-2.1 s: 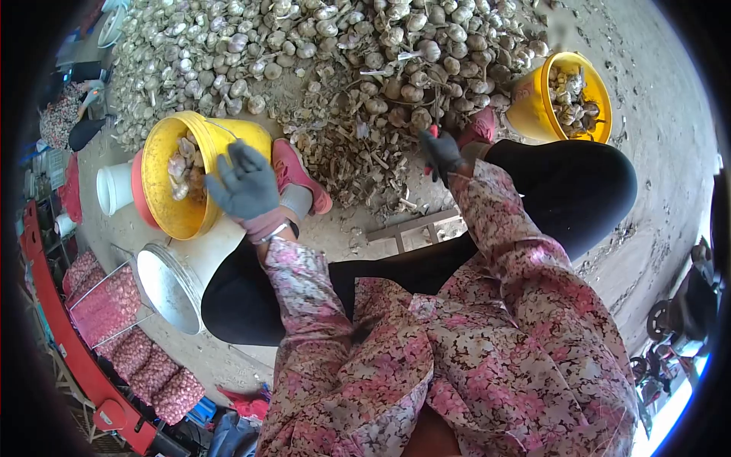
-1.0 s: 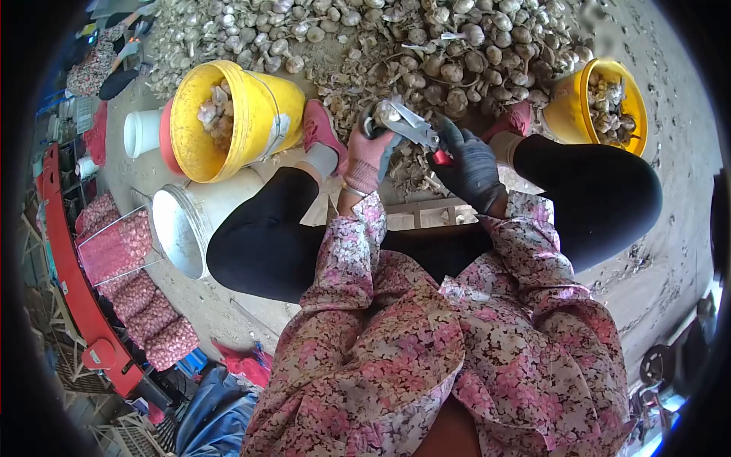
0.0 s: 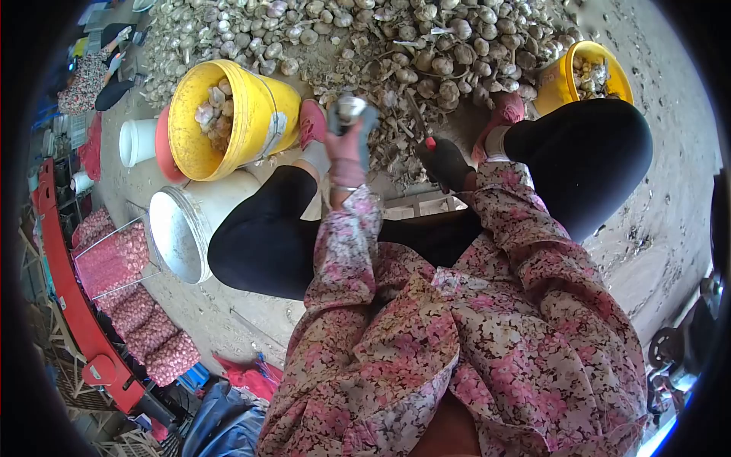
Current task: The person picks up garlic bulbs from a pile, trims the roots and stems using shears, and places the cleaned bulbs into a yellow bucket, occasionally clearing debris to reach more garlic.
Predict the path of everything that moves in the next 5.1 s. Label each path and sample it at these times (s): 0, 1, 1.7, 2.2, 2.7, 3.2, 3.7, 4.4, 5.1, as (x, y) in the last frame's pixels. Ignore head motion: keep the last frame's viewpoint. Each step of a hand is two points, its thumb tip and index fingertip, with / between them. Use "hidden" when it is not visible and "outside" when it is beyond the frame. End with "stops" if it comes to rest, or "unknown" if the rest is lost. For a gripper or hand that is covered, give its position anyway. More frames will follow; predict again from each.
red-handled shears: (424, 131) (451, 120) (429, 130) (435, 144) (467, 128) (456, 102) (433, 128) (444, 116) (443, 98)
garlic bulb: hidden (398, 67) (397, 112) (388, 104) hidden hidden hidden hidden hidden
garlic bulb: (427, 87) (427, 87) (427, 87) (427, 87) (427, 87) (413, 82) (399, 112) (225, 82) hidden
left hand: (363, 114)/(349, 106) (397, 69)/(402, 63) (415, 126)/(397, 102) (397, 118)/(383, 93) (415, 84)/(420, 91) (413, 96)/(411, 81) (414, 126)/(397, 103) (290, 86)/(299, 72) (424, 84)/(406, 65)
right hand: (416, 151)/(421, 154) (438, 129)/(447, 125) (436, 153)/(446, 117) (438, 152)/(445, 150) (448, 127)/(445, 134) (454, 120)/(467, 98) (440, 146)/(447, 111) (430, 129)/(431, 135) (443, 114)/(458, 93)

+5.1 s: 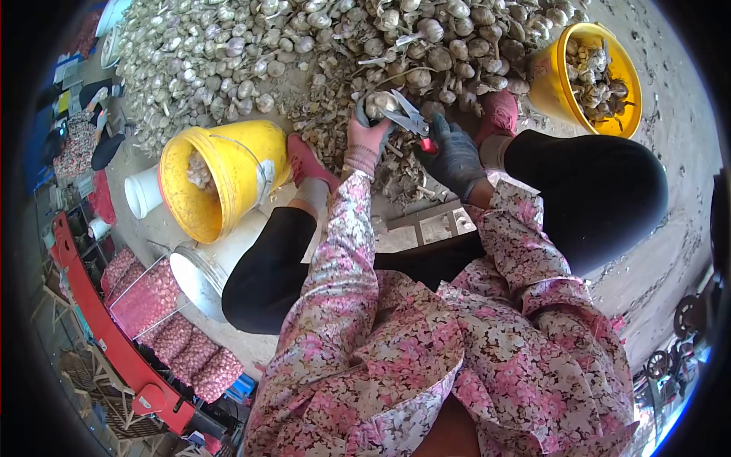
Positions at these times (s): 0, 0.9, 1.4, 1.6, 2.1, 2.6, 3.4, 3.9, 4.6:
red-handled shears: (418, 130) (419, 164) (456, 126) (448, 128) (418, 157) (402, 167) (419, 170) (488, 144) (413, 149)
garlic bulb: (379, 106) (273, 155) hidden hidden hidden hidden hidden hidden hidden
garlic bulb: (419, 78) (419, 78) (411, 78) (408, 78) (372, 138) (369, 145) (224, 186) hidden hidden
garlic bulb: (433, 111) (433, 111) (433, 111) (433, 111) (433, 111) (433, 111) (433, 111) (413, 117) (373, 131)
left hand: (396, 116)/(374, 95) (267, 171)/(267, 149) (422, 76)/(409, 89) (413, 77)/(410, 82) (353, 133)/(372, 126) (388, 155)/(363, 136) (228, 197)/(227, 177) (446, 111)/(421, 104) (384, 148)/(362, 113)
right hand: (421, 148)/(435, 120) (414, 172)/(419, 170) (437, 133)/(437, 137) (433, 140)/(443, 136) (404, 175)/(410, 171) (413, 184)/(420, 150) (408, 189)/(409, 192) (467, 141)/(463, 135) (417, 170)/(429, 131)

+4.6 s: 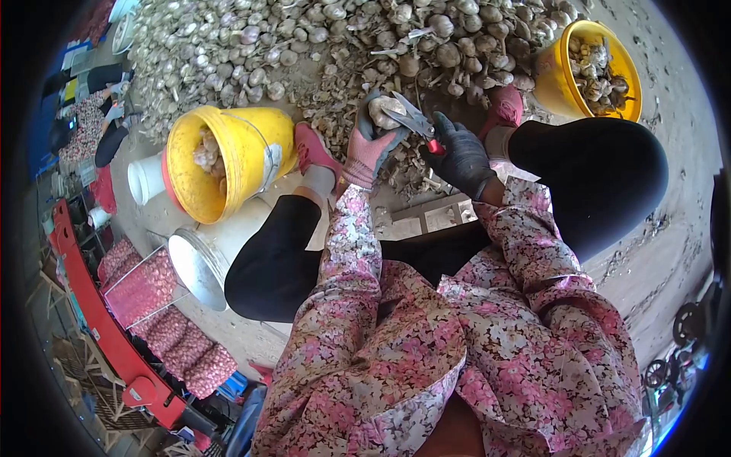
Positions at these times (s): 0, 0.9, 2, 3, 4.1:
red-handled shears: (424, 130) (427, 139) (429, 109) (420, 148) (448, 136)
garlic bulb: (385, 112) (293, 132) hidden hidden hidden
garlic bulb: hidden hidden (391, 85) (381, 142) (207, 151)
left hand: (395, 130)/(375, 94) (278, 144)/(295, 120) (400, 102)/(384, 73) (400, 157)/(380, 133) (301, 87)/(311, 72)
right hand: (427, 151)/(439, 114) (422, 151)/(427, 152) (435, 130)/(449, 99) (432, 159)/(433, 149) (428, 137)/(423, 151)

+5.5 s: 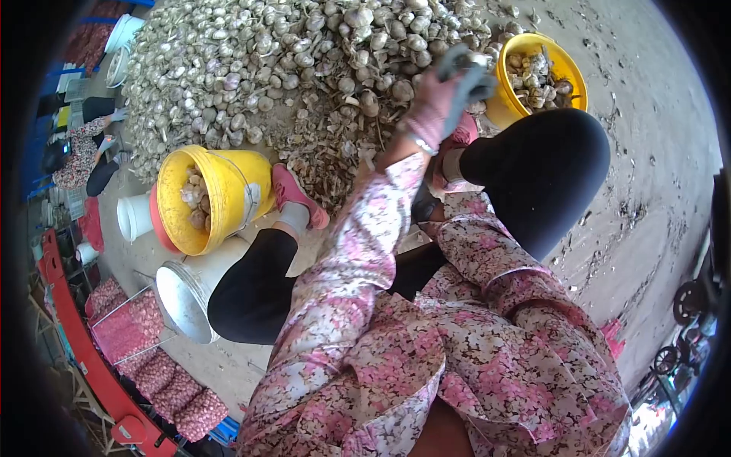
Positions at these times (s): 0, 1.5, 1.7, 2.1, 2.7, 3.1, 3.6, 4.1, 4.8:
red-handled shears: hidden (370, 178) (373, 178) (371, 176) (385, 175) (381, 184) (371, 179) (403, 172) (384, 141)
large garlic bulb: hidden (345, 159) (344, 164) (348, 166) (349, 184) (303, 169) (328, 165) (199, 191) hidden
left hand: (470, 69)/(466, 53) (363, 177)/(320, 148) (363, 180)/(322, 154) (365, 180)/(337, 155) (362, 191)/(336, 170) (293, 179)/(312, 153) (335, 175)/(336, 164) (243, 167)/(249, 154) (365, 133)/(350, 120)
right hand: (383, 178)/(384, 183) (377, 195)/(385, 173) (380, 191)/(386, 179) (381, 190)/(386, 175) (401, 181)/(400, 173) (370, 202)/(376, 195) (365, 194)/(370, 181) (389, 157)/(382, 172) (386, 158)/(397, 144)

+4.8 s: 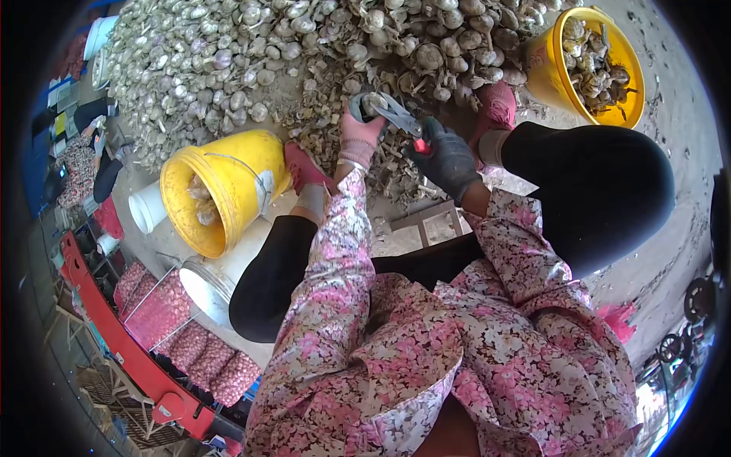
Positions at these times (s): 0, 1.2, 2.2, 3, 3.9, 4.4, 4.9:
red-handled shears: (411, 128) (401, 164) (403, 141) (446, 144) (409, 155) (397, 174) (390, 168)
garlic bulb: (372, 105) (298, 168) hidden hidden hidden hidden hidden
large garlic bulb: hidden hidden hidden hidden (370, 133) (330, 154) (352, 159)
left hand: (387, 112)/(367, 96) (286, 177)/(289, 162) (350, 111)/(367, 101) (352, 90)/(349, 76) (373, 137)/(372, 127) (342, 165)/(337, 154) (373, 170)/(348, 146)
right hand: (415, 149)/(427, 130) (387, 181)/(394, 186) (387, 160)/(399, 148) (422, 143)/(416, 153) (394, 176)/(402, 167) (384, 193)/(395, 182) (402, 190)/(402, 145)

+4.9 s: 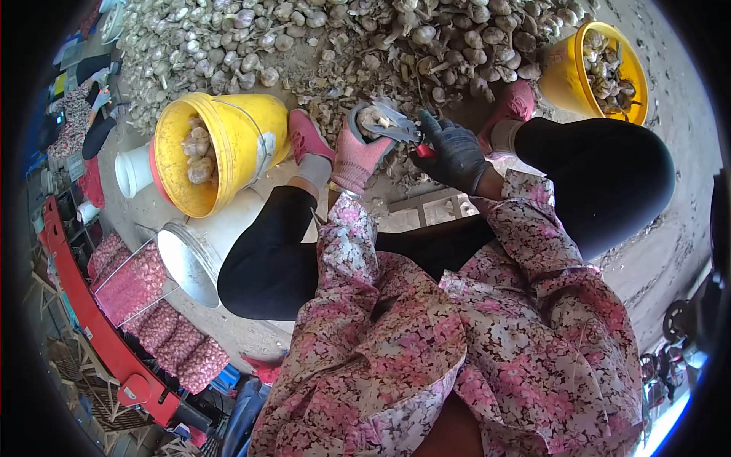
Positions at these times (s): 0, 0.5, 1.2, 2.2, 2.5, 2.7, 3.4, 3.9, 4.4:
red-handled shears: (410, 134) (437, 124) (470, 113) (414, 145) (416, 148) (427, 145) (436, 117) (417, 111) (406, 141)
large garlic bulb: (372, 120) (407, 135) hidden hidden hidden hidden hidden hidden hidden
garlic bulb: hidden hidden (432, 29) (382, 128) (378, 135) (371, 127) hidden hidden hidden
small garlic bulb: hidden hidden hidden hidden hidden hidden (368, 62) (359, 99) (367, 127)
left hand: (394, 133)/(370, 106) (413, 153)/(395, 120) (422, 32)/(423, 40) (399, 142)/(380, 118) (391, 150)/(379, 128) (370, 141)/(362, 120) (373, 64)/(360, 64) (372, 100)/(363, 92) (380, 134)/(363, 116)
right hand: (420, 157)/(425, 113) (428, 151)/(435, 149) (445, 111)/(440, 119) (427, 160)/(432, 136) (432, 156)/(433, 146) (427, 150)/(430, 147) (417, 122)/(418, 128) (415, 130)/(424, 111) (425, 161)/(427, 123)

